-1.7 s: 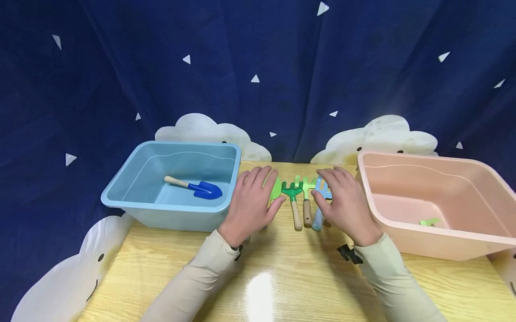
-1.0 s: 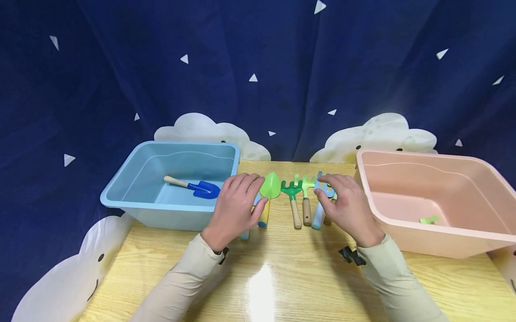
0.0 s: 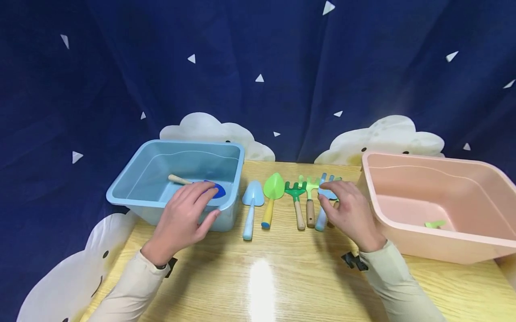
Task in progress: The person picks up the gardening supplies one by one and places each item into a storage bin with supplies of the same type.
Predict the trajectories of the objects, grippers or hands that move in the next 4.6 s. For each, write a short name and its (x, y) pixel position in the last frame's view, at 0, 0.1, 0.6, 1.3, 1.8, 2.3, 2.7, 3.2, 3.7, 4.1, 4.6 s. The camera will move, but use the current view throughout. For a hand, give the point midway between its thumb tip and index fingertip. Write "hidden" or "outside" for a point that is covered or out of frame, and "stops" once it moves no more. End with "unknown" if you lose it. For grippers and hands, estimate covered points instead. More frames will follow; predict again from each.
left hand: (221, 199) (217, 200) (190, 206) (184, 206) (191, 208) (193, 208) (193, 208) (193, 208) (192, 207) stops
right hand: (323, 192) (321, 192) (314, 197) (295, 200) (291, 207) (290, 207) (291, 208) (292, 211) (287, 208) (290, 207) (281, 203)

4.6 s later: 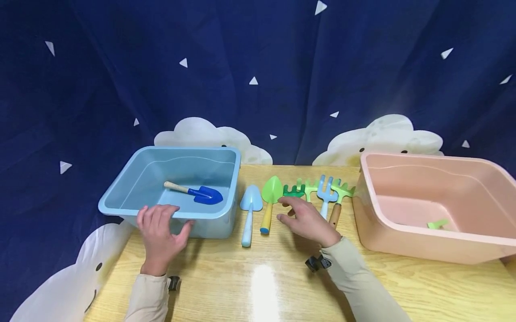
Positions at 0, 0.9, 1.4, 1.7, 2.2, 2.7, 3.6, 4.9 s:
right hand: (280, 208) (271, 210) (270, 209) (268, 212) (268, 211) (272, 209) stops

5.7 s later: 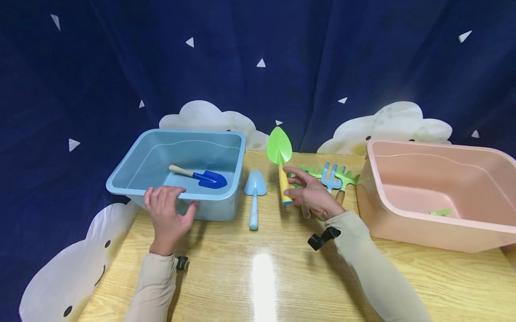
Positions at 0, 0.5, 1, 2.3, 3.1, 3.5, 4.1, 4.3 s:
green trowel with yellow handle: (281, 165) (283, 160) (286, 160) (291, 154) (280, 147) (274, 140) (252, 133) (245, 128)
right hand: (286, 179) (289, 175) (292, 173) (300, 170) (289, 162) (285, 156) (264, 147) (258, 142)

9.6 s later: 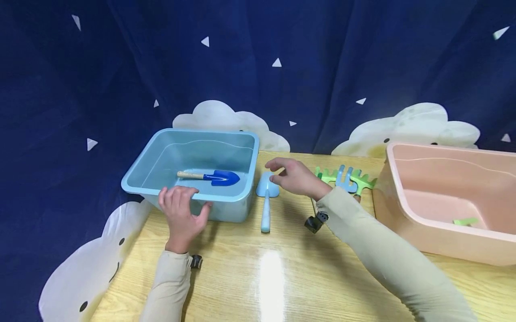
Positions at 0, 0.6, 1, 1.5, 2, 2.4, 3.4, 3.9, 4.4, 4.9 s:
right hand: (270, 173) (276, 194) (278, 200) (275, 206) (270, 207) (268, 210) (271, 205) (274, 208) stops

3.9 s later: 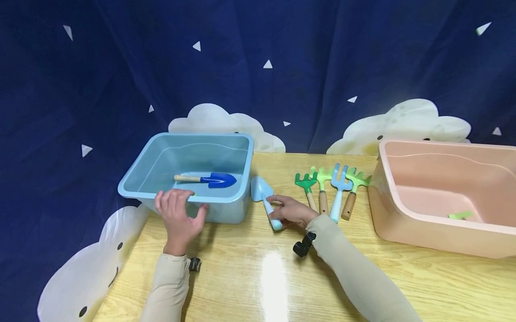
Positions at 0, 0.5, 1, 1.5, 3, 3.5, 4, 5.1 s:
light blue trowel: (266, 202) (267, 202) (267, 203) (266, 204) (276, 196) (284, 190) (289, 184) (299, 185)
right hand: (270, 208) (272, 207) (272, 209) (272, 210) (280, 203) (288, 197) (296, 193) (308, 199)

